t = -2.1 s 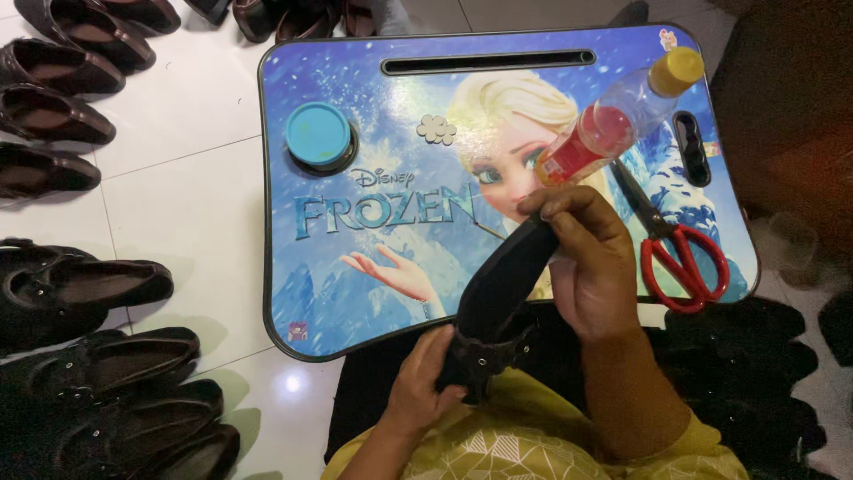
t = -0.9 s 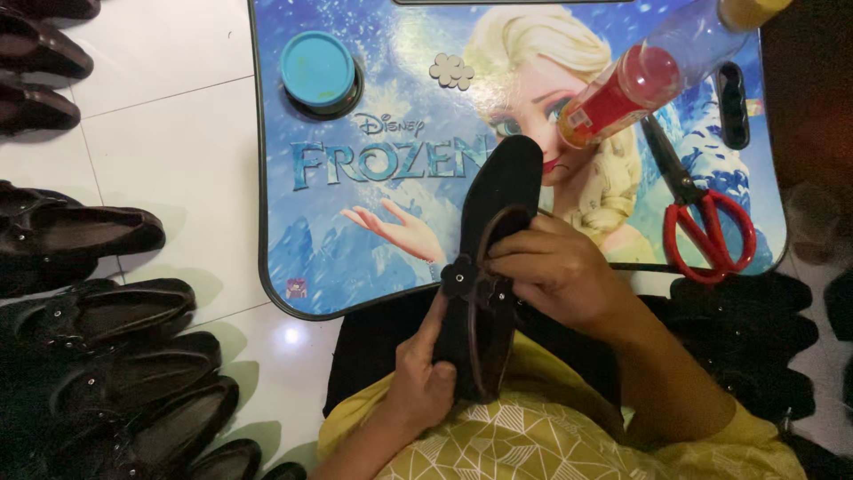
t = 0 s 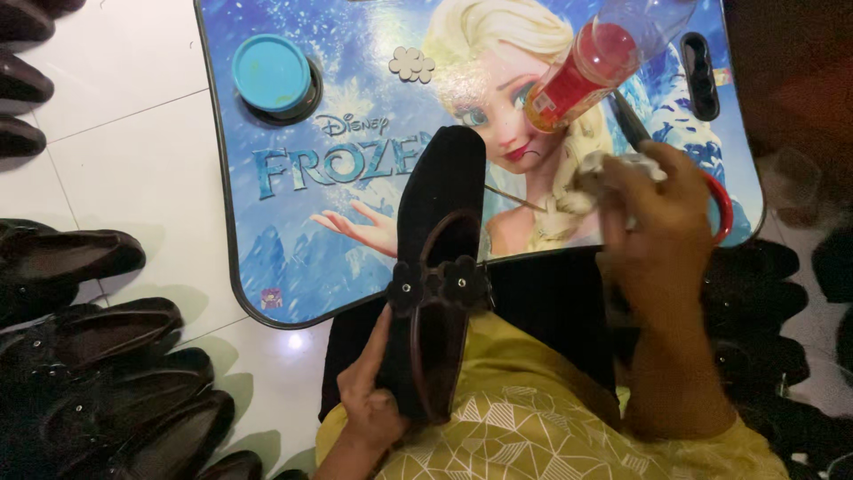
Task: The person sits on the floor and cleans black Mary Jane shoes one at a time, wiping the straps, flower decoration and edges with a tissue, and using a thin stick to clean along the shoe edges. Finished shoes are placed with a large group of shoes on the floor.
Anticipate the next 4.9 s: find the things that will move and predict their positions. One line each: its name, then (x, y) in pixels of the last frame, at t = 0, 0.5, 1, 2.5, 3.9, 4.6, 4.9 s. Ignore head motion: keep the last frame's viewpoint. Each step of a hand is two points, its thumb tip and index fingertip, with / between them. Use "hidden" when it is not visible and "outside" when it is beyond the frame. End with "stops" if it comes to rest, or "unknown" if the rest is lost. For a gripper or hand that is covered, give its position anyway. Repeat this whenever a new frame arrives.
crumpled white tissue: (624, 171) (605, 179) stops
thin wooden stick: (514, 199) (532, 184) (470, 219) (482, 200) (474, 230) (518, 161) (521, 178)
left hand: (377, 390)/(384, 307) (382, 382)/(386, 313) (385, 382)/(388, 311) (364, 382)/(381, 306) stops
right hand: (605, 195)/(613, 168) (552, 201)/(555, 183) (503, 228)/(497, 218) (511, 211)/(493, 211) (505, 244)/(498, 230) (547, 200)/(546, 181) (534, 196)/(537, 175)

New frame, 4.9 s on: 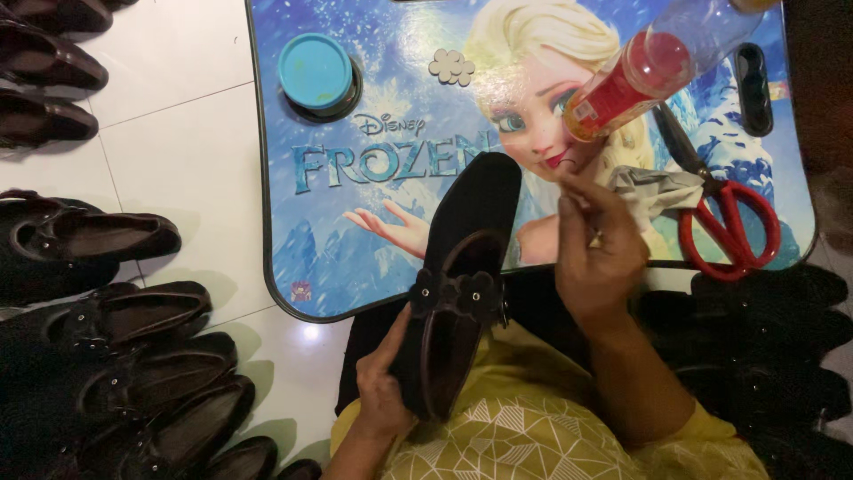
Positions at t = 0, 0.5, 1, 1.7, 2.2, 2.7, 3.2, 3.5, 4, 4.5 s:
black Mary Jane shoe with flower strap: (462, 285) (456, 282) (442, 272) (441, 269) (436, 271) (449, 249) (437, 241) (422, 229) (450, 238) (459, 239)
crumpled white tissue: (656, 192) (656, 192) (656, 192) (656, 192) (656, 192) (612, 198) (663, 164) (659, 218) (463, 324) (452, 342)
thin wooden stick: (568, 187) (515, 204) (523, 195) (501, 231) (567, 223) stops
left hand: (382, 376)/(408, 302) (374, 367)/(407, 298) (347, 344)/(400, 302) (341, 349)/(401, 299) (421, 365)/(386, 284) (404, 351)/(426, 290) (389, 329)/(437, 304) (378, 305)/(436, 281) (399, 316)/(448, 302) (414, 325)/(453, 315)
right hand: (572, 205)/(577, 183) (539, 216)/(535, 193) (534, 207)/(530, 189) (519, 248)/(522, 231) (634, 190)/(645, 165) (626, 191)/(624, 182) (674, 179)/(676, 156) (704, 197)/(722, 177) (485, 302)/(470, 292) (485, 310)/(474, 302)

